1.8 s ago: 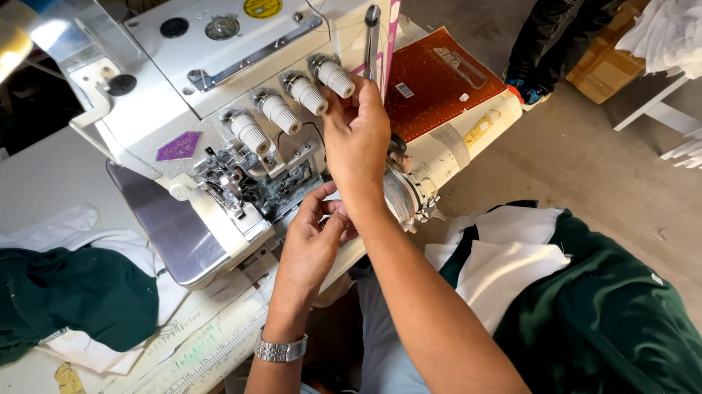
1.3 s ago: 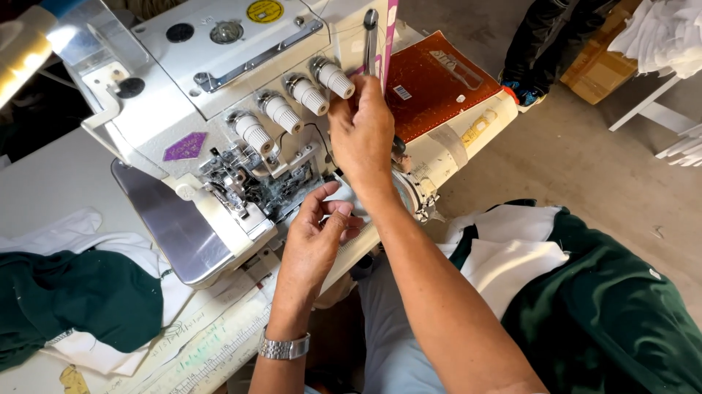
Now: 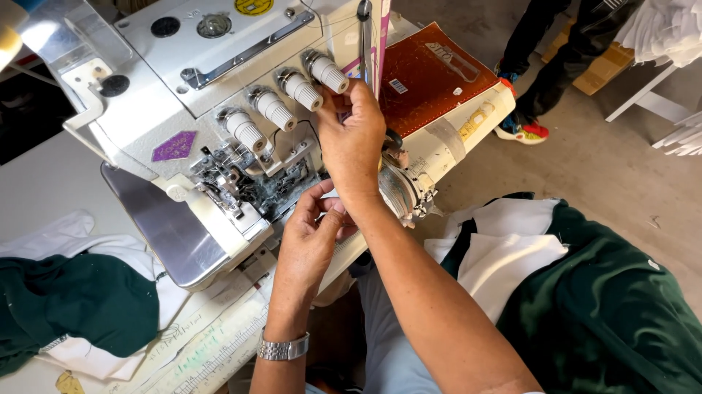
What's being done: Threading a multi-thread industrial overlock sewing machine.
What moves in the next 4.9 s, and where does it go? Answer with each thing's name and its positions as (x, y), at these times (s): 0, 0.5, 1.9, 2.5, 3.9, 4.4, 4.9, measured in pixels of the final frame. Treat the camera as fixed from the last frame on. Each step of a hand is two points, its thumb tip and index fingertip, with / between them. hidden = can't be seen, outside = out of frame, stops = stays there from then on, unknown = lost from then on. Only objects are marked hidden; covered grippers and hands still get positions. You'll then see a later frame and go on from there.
thin dark green sewing thread: hidden hidden hidden hidden (341, 152) (343, 148) (354, 166)
left hand: (341, 204)/(335, 183) (340, 204)/(333, 184) (338, 202)/(335, 182) (337, 204)/(337, 184) (334, 198)/(335, 185) (347, 181)/(334, 164) (349, 212)/(351, 195)
right hand: (321, 92)/(329, 89) (327, 110)/(326, 104) (327, 97)/(341, 98) (324, 100)/(331, 100) (346, 119)/(345, 116) (344, 115)/(346, 113) (370, 129)/(364, 122)

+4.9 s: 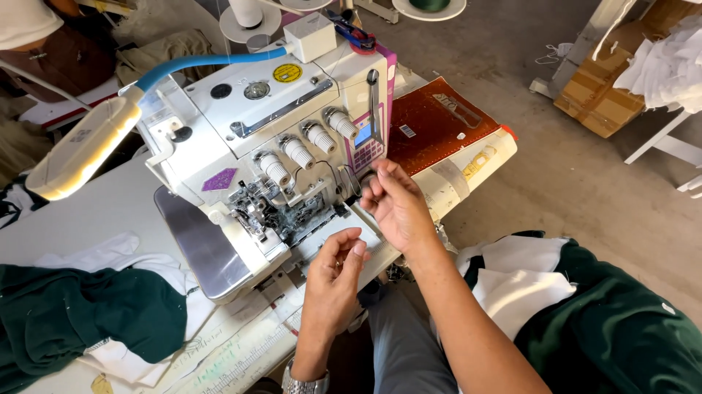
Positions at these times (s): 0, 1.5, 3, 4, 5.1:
thin dark green sewing thread: (367, 206) (442, 309) (352, 234) (376, 248) (406, 268)
left hand: (362, 248)/(364, 232) (418, 308)/(432, 303) (338, 232)/(347, 231) (354, 230)/(357, 218) (350, 224)/(351, 222)
right hand: (381, 174)/(376, 167) (478, 317)/(464, 313) (365, 240)/(359, 239) (403, 266)/(401, 269) (461, 303)/(464, 312)

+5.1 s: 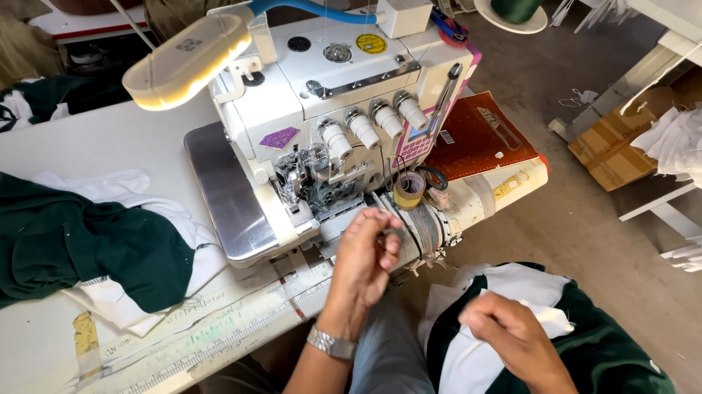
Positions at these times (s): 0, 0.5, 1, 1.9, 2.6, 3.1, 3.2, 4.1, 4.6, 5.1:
thin dark green sewing thread: (428, 274) (415, 242) (442, 312) (463, 271) (476, 217) (457, 201) (456, 203) (411, 226) (397, 227) (401, 217)
left hand: (383, 215)/(385, 214) (383, 226)/(398, 220) (427, 304)/(438, 302) (421, 305)/(424, 289) (401, 229)/(394, 216) (368, 224)/(370, 215) (369, 223)/(370, 201) (406, 221)/(410, 218) (377, 205)/(382, 206) (393, 212)/(399, 212)

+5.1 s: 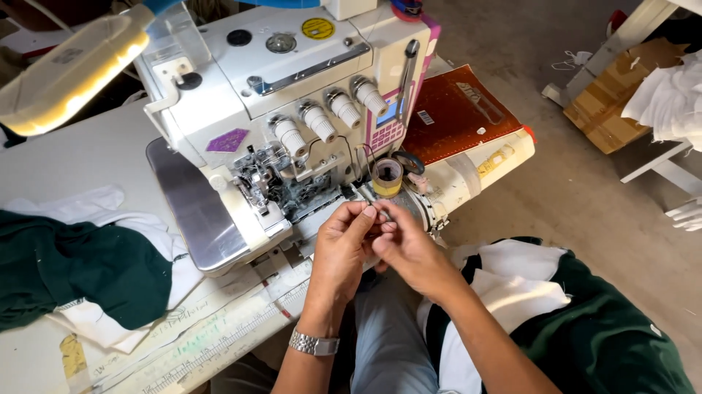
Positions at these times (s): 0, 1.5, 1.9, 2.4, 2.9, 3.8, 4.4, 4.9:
thin dark green sewing thread: (380, 212) (417, 235) (400, 225) (411, 234) (403, 228) (425, 234) (420, 254) (390, 236)
left hand: (371, 208)/(377, 207) (373, 219)/(379, 211) (340, 195)/(348, 198) (369, 213)/(373, 215) (355, 200)/(360, 197) (333, 181)/(342, 173) (337, 196)/(340, 191) (376, 242)/(383, 237)
right hand: (377, 243)/(376, 218) (469, 261)/(454, 274) (472, 255)/(458, 267) (468, 256)/(454, 270) (461, 261)/(448, 276) (514, 293)/(510, 300) (498, 316)/(489, 330) (519, 324)/(508, 344)

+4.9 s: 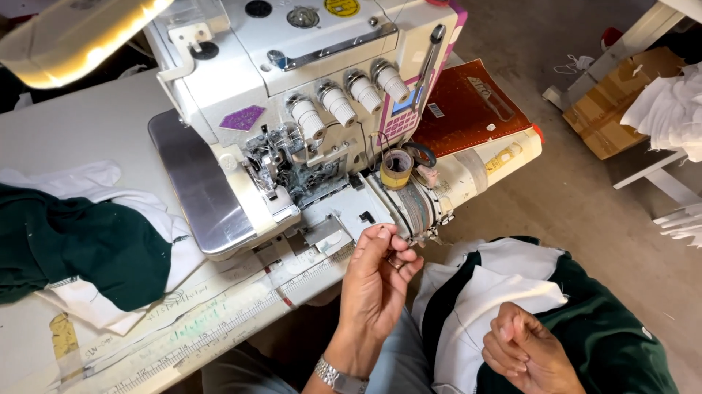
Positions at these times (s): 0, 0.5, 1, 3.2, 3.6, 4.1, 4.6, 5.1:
thin dark green sewing thread: (397, 227) (446, 273) (416, 192) (374, 224) (379, 229) (386, 238) (386, 222) (391, 213)
left hand: (385, 231)/(392, 226) (449, 295)/(458, 295) (381, 236)/(377, 216) (372, 234)/(380, 227) (380, 243)/(387, 241) (384, 251)/(384, 241) (377, 215)/(383, 218) (347, 200)/(356, 199)
right hand: (520, 320)/(508, 339) (445, 235)/(434, 223) (421, 192)/(415, 193) (427, 382)/(436, 390) (389, 225)/(379, 218) (386, 233)/(382, 232) (397, 236)/(391, 235) (419, 210)/(417, 218)

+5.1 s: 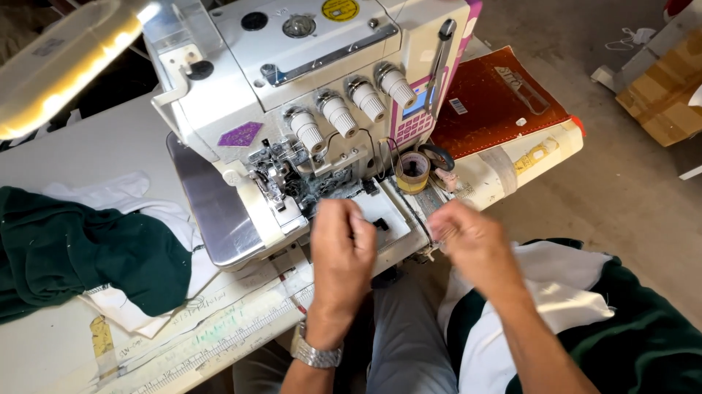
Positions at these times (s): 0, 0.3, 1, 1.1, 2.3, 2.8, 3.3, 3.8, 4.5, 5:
thin dark green sewing thread: (400, 222) (421, 216) (400, 231) (405, 239) (392, 235) (382, 219) (400, 230) (406, 231) (388, 223) (398, 203)
left hand: (351, 212)/(362, 210) (340, 221)/(345, 226) (388, 240)/(392, 233) (392, 235)/(399, 227) (406, 247)/(410, 248) (368, 202)/(375, 186) (363, 189)/(366, 185) (404, 240)/(414, 241) (360, 189)/(368, 180) (384, 210)/(396, 206)
right hand: (432, 217)/(431, 226) (437, 230)/(434, 232) (414, 245)/(414, 247) (416, 255)/(414, 257) (393, 228)/(388, 231) (383, 236)/(377, 240) (431, 258)/(423, 265) (409, 235)/(396, 223) (429, 301)/(426, 308) (434, 204)/(426, 187)

